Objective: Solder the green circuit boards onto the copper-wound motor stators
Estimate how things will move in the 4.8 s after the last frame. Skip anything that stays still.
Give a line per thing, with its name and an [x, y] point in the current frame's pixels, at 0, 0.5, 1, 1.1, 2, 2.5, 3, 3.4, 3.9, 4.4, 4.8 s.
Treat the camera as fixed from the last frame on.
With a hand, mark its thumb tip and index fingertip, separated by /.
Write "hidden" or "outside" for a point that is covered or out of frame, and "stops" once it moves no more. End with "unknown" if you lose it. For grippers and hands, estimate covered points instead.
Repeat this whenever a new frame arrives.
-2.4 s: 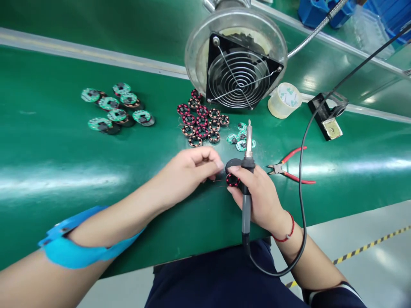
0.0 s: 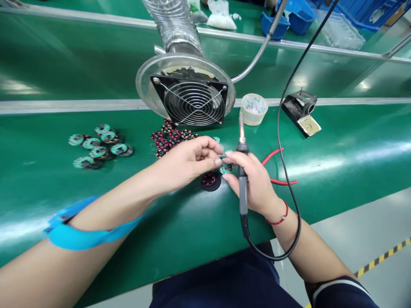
soldering iron: [243, 164] [265, 153] [263, 155] [261, 156] [245, 165] [223, 173] [218, 174] [221, 171] [220, 173] [222, 174] [226, 173]
red copper-wound stator: [209, 180] [209, 180] [209, 180] [209, 180] [212, 179] [204, 181] stops
round green circuit board: [225, 165] [247, 152] [244, 153] [242, 154] [226, 167] [205, 180] [208, 179] [210, 178] [209, 174] stops
left hand: [224, 158]/[220, 154] [226, 161]/[226, 156] [219, 157]/[219, 158] [221, 163]/[222, 160] [213, 182]/[216, 179] [196, 192]/[212, 174] [201, 177]/[202, 183] [204, 177]/[205, 183] [207, 174]/[205, 180] [205, 176]/[205, 182] [204, 175]/[203, 180]
right hand: [225, 171]/[220, 153] [244, 156]/[250, 134] [243, 157]/[249, 137] [241, 159]/[247, 138] [228, 174]/[227, 150] [210, 186]/[201, 163] [208, 184]/[196, 166] [206, 184]/[197, 162] [212, 178]/[196, 169] [211, 178]/[196, 168] [215, 182]/[199, 166]

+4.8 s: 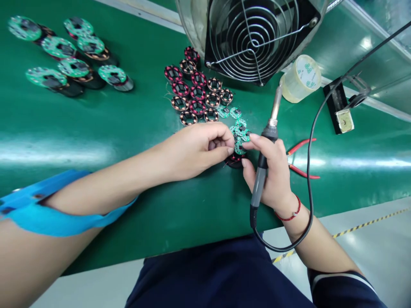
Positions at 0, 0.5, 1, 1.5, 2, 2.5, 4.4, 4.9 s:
soldering iron: [265, 154] [264, 150] [259, 143] [256, 148] [255, 150] [254, 153] hidden hidden
right hand: [244, 160]/[238, 136] [249, 156]/[247, 131] [247, 151]/[240, 125] [246, 151]/[234, 131] [241, 159]/[231, 131] [235, 160]/[227, 133] unknown

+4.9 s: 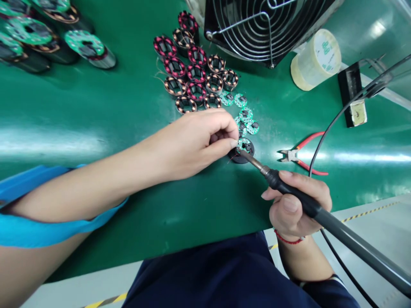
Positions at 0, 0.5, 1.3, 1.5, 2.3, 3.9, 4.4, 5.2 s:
soldering iron: hidden [304, 185] [263, 153] [264, 153] [267, 164] hidden hidden [282, 161]
left hand: [233, 139]/[229, 147] [234, 140]/[229, 146] [234, 151]/[229, 153] [236, 146]/[232, 153] [234, 144]/[229, 151] [233, 142]/[225, 152] [230, 141]/[222, 151] [228, 142]/[225, 149]

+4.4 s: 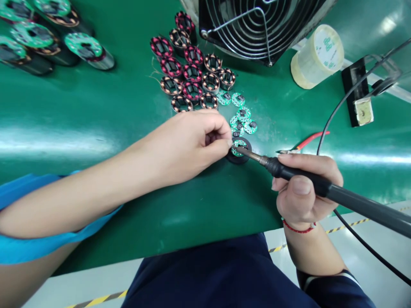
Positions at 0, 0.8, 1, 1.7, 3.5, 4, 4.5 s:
soldering iron: hidden [277, 160] [254, 156] [260, 151] hidden hidden [316, 178]
left hand: [227, 141]/[219, 150] [225, 141]/[222, 149] [227, 140]/[223, 147] [227, 153]/[224, 158] [227, 145]/[225, 155] stops

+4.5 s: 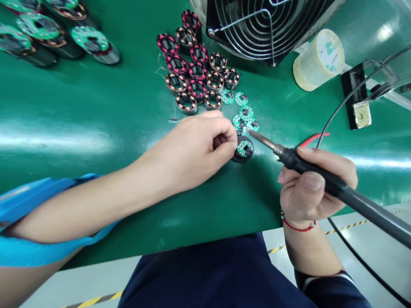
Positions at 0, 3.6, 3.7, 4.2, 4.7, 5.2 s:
soldering iron: [319, 177] [371, 151] [347, 150] [274, 148] [267, 149] [265, 148]
right hand: [289, 178]/[293, 145] [314, 149]/[310, 120] unknown

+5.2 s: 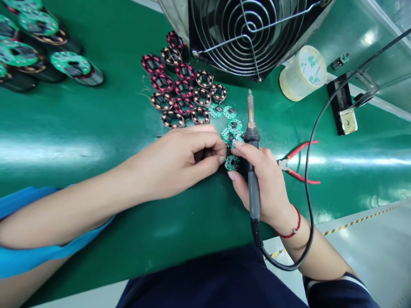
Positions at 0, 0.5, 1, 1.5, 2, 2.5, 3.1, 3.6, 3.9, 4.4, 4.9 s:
soldering iron: [252, 161] [318, 177] [302, 178] [307, 179] [262, 160] [267, 158] [298, 195] [379, 306] [307, 218] [286, 121] [288, 117]
red copper-wound stator: [232, 165] [232, 163] [230, 164] [231, 163] [231, 164] [233, 162] [245, 183] hidden [292, 235] [139, 185] [54, 109]
round green circuit board: [232, 163] [232, 162] [231, 162] [232, 161] [231, 162] [242, 162] [257, 199] hidden [299, 241] [134, 184] [45, 103]
left hand: [220, 154]/[216, 165] [222, 152]/[219, 163] [223, 152]/[220, 163] [223, 152]/[220, 163] [222, 154]/[221, 163] [231, 166]/[237, 155] [251, 187]/[263, 160] unknown
right hand: [233, 169]/[227, 144] [338, 180]/[303, 159] [317, 180]/[287, 163] [326, 185]/[291, 161] [238, 169]/[236, 141] [237, 170]/[243, 151] [252, 196]/[273, 187] unknown

